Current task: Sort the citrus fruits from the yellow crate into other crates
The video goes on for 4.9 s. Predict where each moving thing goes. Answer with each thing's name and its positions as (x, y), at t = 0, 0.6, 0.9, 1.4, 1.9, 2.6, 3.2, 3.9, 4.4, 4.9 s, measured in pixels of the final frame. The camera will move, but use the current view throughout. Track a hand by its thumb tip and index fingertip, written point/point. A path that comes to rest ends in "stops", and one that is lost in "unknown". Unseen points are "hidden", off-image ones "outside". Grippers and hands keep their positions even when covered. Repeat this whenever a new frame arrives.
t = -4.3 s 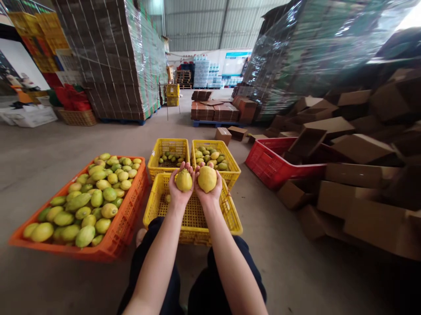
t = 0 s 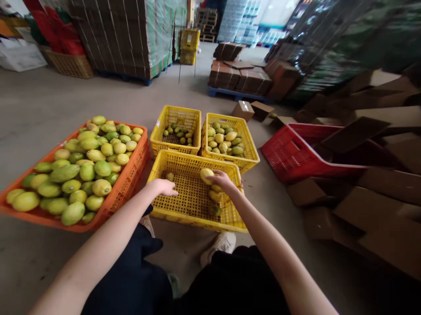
wrinkled greenish-yellow lemon: (226, 191) (268, 189) (292, 214) (295, 216) (280, 201) (233, 185) (229, 183) (229, 181) (221, 177) (223, 176)
large ridged yellow lemon: hidden hidden hidden (215, 198) (211, 169) (200, 172) (189, 172) (193, 173) (188, 166) (188, 167)
left hand: (177, 194)/(174, 189) (196, 209)/(191, 207) (213, 201)/(218, 198) (215, 200)/(219, 200) (214, 176)/(204, 166) (206, 174)/(201, 162) (178, 149)/(193, 151) (187, 156)/(199, 155) (182, 156)/(193, 157) (180, 154)/(189, 156)

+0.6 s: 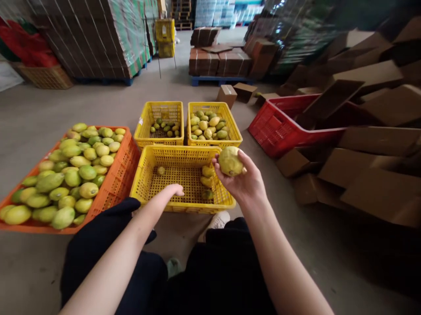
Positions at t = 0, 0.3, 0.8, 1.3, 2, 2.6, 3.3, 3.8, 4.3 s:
wrinkled greenish-yellow lemon: (231, 161) (258, 180) (263, 182) (244, 170) (195, 162) (190, 161) (193, 160) stops
large ridged yellow lemon: hidden hidden (207, 184) (186, 154) (156, 154) (153, 156) (162, 158) stops
left hand: (185, 196)/(182, 196) (204, 187)/(208, 183) (207, 186)/(212, 185) (188, 160)/(181, 152) (156, 153)/(161, 146) (137, 137)/(154, 137) (154, 143)/(164, 141) (153, 146)/(164, 145) (150, 144)/(162, 145)
right hand: (234, 152)/(228, 151) (261, 171)/(259, 170) (267, 175)/(257, 173) (250, 158)/(244, 162) (198, 158)/(199, 154) (200, 145)/(188, 148) (205, 143)/(192, 146) (198, 148)/(192, 148) (195, 146)/(193, 149)

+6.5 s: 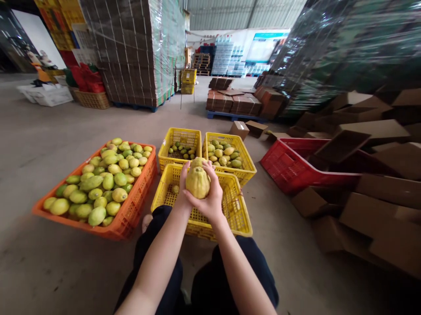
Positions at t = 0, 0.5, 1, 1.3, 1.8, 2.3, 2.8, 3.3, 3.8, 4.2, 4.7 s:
wrinkled greenish-yellow lemon: (198, 164) (188, 170) (194, 175) (192, 173) (188, 168) (191, 172) (196, 174) (196, 174) (197, 176) (198, 170) (196, 182)
large ridged yellow lemon: (197, 182) (217, 175) (216, 175) (214, 175) (214, 174) (220, 177) (222, 179) (217, 179) (216, 182) (225, 177) (232, 192)
left hand: (190, 162)/(202, 158) (180, 157)/(191, 159) (186, 161)/(197, 166) (184, 156)/(196, 162) (181, 160)/(189, 153) (185, 162)/(190, 155) (189, 165)/(193, 160) (187, 168)/(192, 163) (188, 173)/(192, 167) (191, 165)/(193, 156) (185, 166)/(192, 170)
right hand: (184, 190)/(200, 165) (202, 183)/(221, 164) (205, 182)/(218, 165) (203, 182)/(216, 165) (219, 168)/(216, 165) (232, 169)/(225, 163) (231, 170)/(229, 166) (224, 175)/(222, 168) (224, 180)/(220, 177) (235, 173)/(227, 166) (239, 175)/(233, 181)

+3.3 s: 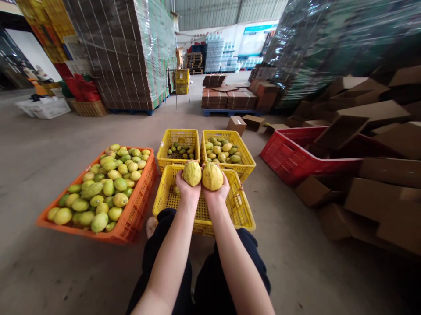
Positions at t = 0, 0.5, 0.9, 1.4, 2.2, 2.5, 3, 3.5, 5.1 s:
wrinkled greenish-yellow lemon: (192, 173) (194, 176) (193, 169) (192, 181) (194, 172) (192, 172) (194, 213) (183, 147) (171, 156)
large ridged yellow lemon: (212, 177) (213, 180) (219, 174) (226, 188) (220, 176) (217, 176) (241, 182) (255, 185) (222, 159)
left hand: (183, 169)/(187, 163) (184, 173)/(188, 167) (186, 165)/(187, 156) (180, 166)/(187, 170) (184, 165)/(188, 158) (185, 168)/(187, 160) (199, 203)/(206, 207) (193, 140)/(189, 140) (169, 202)/(168, 198)
right hand: (220, 172)/(217, 166) (221, 177)/(217, 174) (230, 169)/(222, 163) (233, 170)/(228, 177) (229, 171)/(224, 163) (225, 174)/(220, 165) (259, 182)/(254, 168) (279, 182)/(273, 168) unknown

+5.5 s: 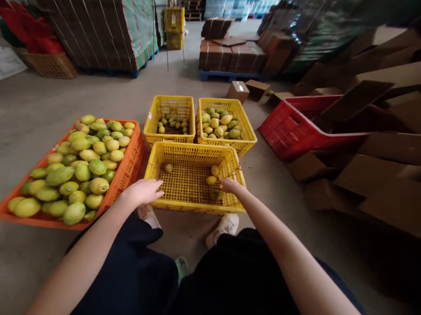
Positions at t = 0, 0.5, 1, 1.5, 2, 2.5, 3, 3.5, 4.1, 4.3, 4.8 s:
smooth oval yellow lemon: (211, 180) (209, 179) (216, 145) (272, 171) (265, 185) (264, 174) (236, 166) (205, 175) (212, 165) (199, 169) (200, 174)
yellow lemon with a dark scar: (215, 171) (215, 171) (215, 171) (215, 171) (216, 171) (209, 165) (189, 147) (174, 173) (179, 171) (172, 170) (171, 174)
left hand: (163, 192)/(163, 185) (162, 194)/(161, 184) (166, 193)/(164, 186) (195, 193)/(192, 196) (218, 171)/(216, 171) unknown
right hand: (217, 181)/(217, 178) (209, 184)/(207, 179) (216, 143)/(217, 146) (258, 167)/(264, 163) (256, 181)/(251, 181) (252, 171)/(251, 171) (232, 166)/(229, 156) (199, 192)/(201, 159) (206, 170)/(212, 158) (191, 184)/(201, 154) (189, 192)/(203, 161)

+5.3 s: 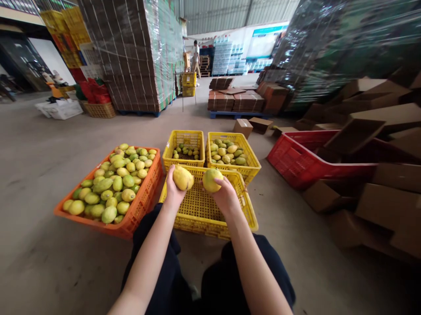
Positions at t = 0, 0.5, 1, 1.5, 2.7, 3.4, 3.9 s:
left hand: (171, 165)/(181, 167) (169, 170)/(177, 172) (175, 177)/(186, 175) (175, 174)/(186, 172) unknown
right hand: (213, 177)/(214, 174) (213, 174)/(210, 177) (212, 179)/(203, 178) (214, 179)/(206, 178) (213, 174)/(218, 166) (217, 170)/(213, 173) (218, 170)/(211, 173)

